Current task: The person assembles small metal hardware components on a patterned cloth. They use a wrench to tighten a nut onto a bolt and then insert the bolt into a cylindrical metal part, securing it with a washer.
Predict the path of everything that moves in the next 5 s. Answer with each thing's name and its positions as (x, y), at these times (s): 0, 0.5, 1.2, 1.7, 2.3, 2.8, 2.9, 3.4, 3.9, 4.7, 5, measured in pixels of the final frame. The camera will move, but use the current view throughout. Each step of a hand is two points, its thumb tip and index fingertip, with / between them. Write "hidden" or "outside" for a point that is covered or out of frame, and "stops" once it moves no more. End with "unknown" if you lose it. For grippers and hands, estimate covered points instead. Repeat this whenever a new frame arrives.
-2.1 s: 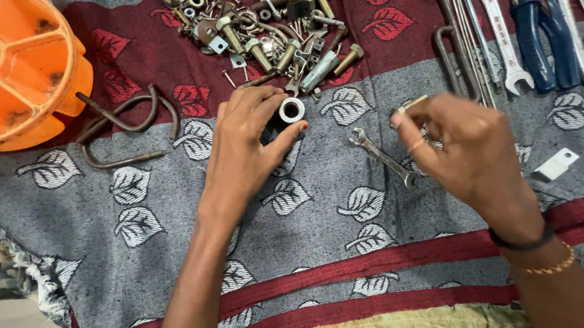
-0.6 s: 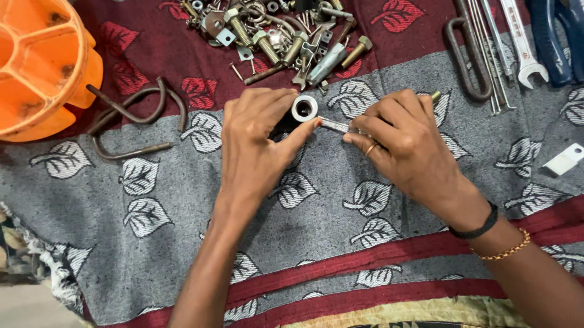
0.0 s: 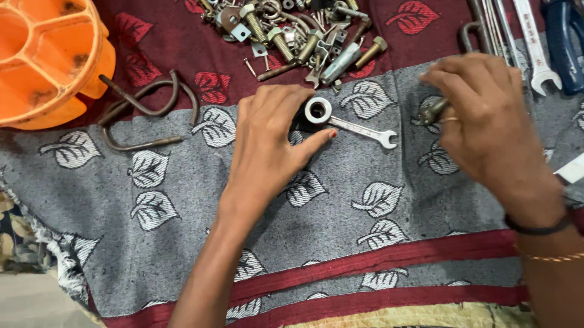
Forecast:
brass hex bolt: (433, 111) (420, 108) (417, 105) (423, 100) (406, 103) (420, 119) (420, 119) (413, 116) (391, 93) stops
long dark bolt: hidden hidden hidden hidden hidden hidden hidden hidden hidden outside (422, 32)
left hand: (331, 137)/(311, 94) (326, 135)/(315, 85) (325, 143)/(318, 92) (325, 142)/(316, 96) (322, 143)/(313, 95) (322, 140)/(314, 94) (322, 139)/(314, 94) (324, 134)/(313, 94) (321, 125)/(313, 89) stops
right hand: (461, 106)/(434, 81) (437, 105)/(430, 95) (407, 111)/(413, 98) (412, 110)/(416, 74) (421, 83)/(410, 67) (406, 98)/(405, 78) (405, 97)/(403, 83) (402, 93)/(403, 87) (403, 63)/(400, 60) outside (413, 41)/(426, 14)

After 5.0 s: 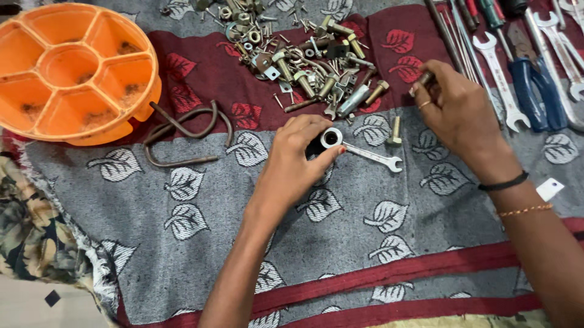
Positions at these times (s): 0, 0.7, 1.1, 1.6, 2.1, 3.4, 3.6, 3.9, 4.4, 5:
long dark bolt: (423, 81) (349, 131) (443, 86) (404, 89) stops
left hand: (342, 149)/(332, 127) (342, 148)/(334, 124) (352, 165)/(334, 101) (403, 203)/(348, 214) (372, 201)/(361, 207) (366, 213)/(366, 204) (369, 216)/(364, 204) (365, 171)/(360, 173) (300, 162)/(290, 168) (367, 169)/(315, 171)
right hand: (416, 88)/(425, 68) (351, 131)/(349, 119) (431, 95)/(444, 80) (399, 227)/(389, 194) (430, 219)/(418, 190) (391, 232)/(390, 202) (393, 233)/(388, 201) (396, 199)/(389, 175) (457, 101)/(458, 91) (416, 130)/(419, 117)

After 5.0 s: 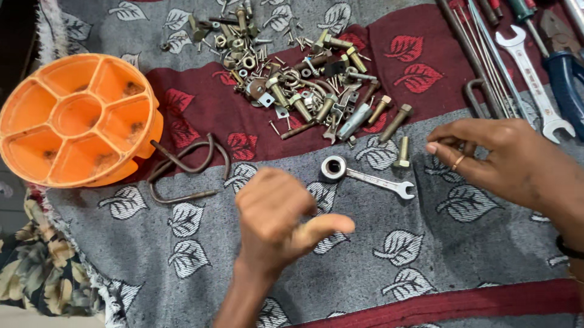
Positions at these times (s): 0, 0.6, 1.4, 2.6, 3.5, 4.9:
flat metal washer: (334, 167) (334, 167) (334, 167) (316, 170) (307, 170) (307, 170)
left hand: (353, 220)/(299, 220) (341, 188)/(340, 158) (292, 179)/(304, 163) (311, 167)/(311, 161) (361, 207)/(353, 211) (317, 171)/(306, 174)
right hand: (428, 156)/(432, 140) (425, 160)/(430, 144) (414, 160)/(411, 126) (414, 163)/(409, 137) (410, 162)/(407, 137) (371, 248)/(361, 216)

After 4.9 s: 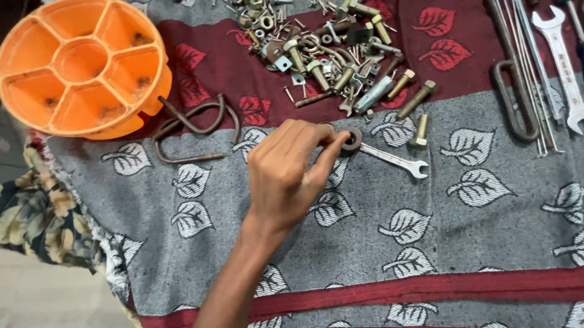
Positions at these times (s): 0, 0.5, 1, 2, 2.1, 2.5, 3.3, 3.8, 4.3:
left hand: (341, 138)/(329, 140) (359, 148)/(332, 150) (383, 177)/(341, 195) (368, 193)/(353, 195) (369, 195)/(354, 195) (382, 216)/(363, 206) (384, 218)/(371, 193) (375, 203)/(369, 194) (365, 200)/(366, 188)
right hand: (395, 222)/(387, 189) (397, 242)/(389, 196) (391, 213)/(384, 174) (380, 214)/(382, 196) (375, 226)/(390, 215) (356, 255)/(393, 242) (360, 234)/(381, 232) (368, 207)/(390, 208) (368, 207)/(389, 202)

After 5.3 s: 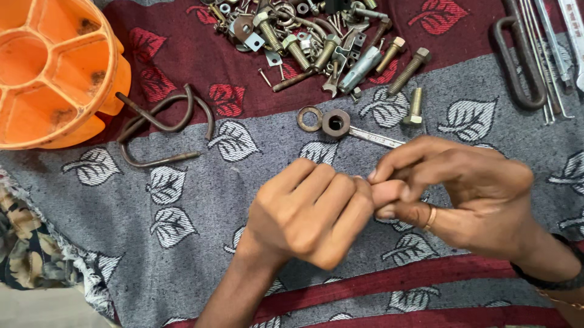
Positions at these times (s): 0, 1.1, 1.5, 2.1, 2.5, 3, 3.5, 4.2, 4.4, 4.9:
small silver open-end wrench: (378, 138) (378, 138) (378, 138) (378, 138) (378, 138) (378, 138) (378, 138) (381, 129) (380, 118) (376, 129)
dark metal block nut: (336, 124) (336, 124) (336, 124) (336, 124) (336, 124) (336, 124) (336, 124) (338, 124) (328, 119) (324, 125)
left hand: (390, 179)/(357, 185) (352, 184)/(351, 187) (352, 185)/(346, 190) (354, 183)/(346, 190) (364, 193)/(335, 190) (351, 191)/(339, 173) (354, 192)/(336, 164) (344, 140)/(346, 106) (328, 143)/(326, 104) (329, 131)/(306, 136)
right hand: (394, 209)/(403, 190) (387, 214)/(390, 191) (386, 213)/(396, 194) (391, 204)/(402, 187) (361, 222)/(368, 201) (337, 220)/(343, 204) (350, 212)/(379, 197) (387, 146)/(393, 121) (390, 134)/(399, 115) (395, 134)/(407, 119)

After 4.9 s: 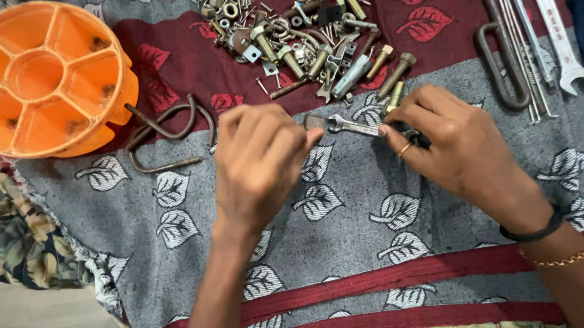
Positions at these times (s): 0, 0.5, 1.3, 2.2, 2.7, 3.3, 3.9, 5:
small silver open-end wrench: (370, 130) (375, 127) (375, 127) (374, 124) (379, 124) (433, 55) (355, 81) (311, 135)
dark metal block nut: (315, 125) (315, 125) (315, 125) (318, 129) (319, 118) (255, 85) hidden (252, 100)
brass hex bolt: (394, 98) (394, 98) (394, 98) (394, 98) (394, 98) (394, 98) (379, 65) (319, 141)
left hand: (322, 133)/(301, 137) (375, 170)/(373, 198) (377, 182)/(372, 213) (336, 139)/(322, 100) (342, 134)/(320, 99) (263, 88)/(248, 71) (312, 115)/(270, 65) (275, 99)/(265, 114)
right hand: (389, 135)/(400, 120) (405, 181)/(381, 165) (402, 205)/(390, 189) (391, 135)/(406, 92) (389, 140)/(389, 93) (430, 71)/(445, 70) (366, 126)/(355, 88) (343, 173)/(330, 145)

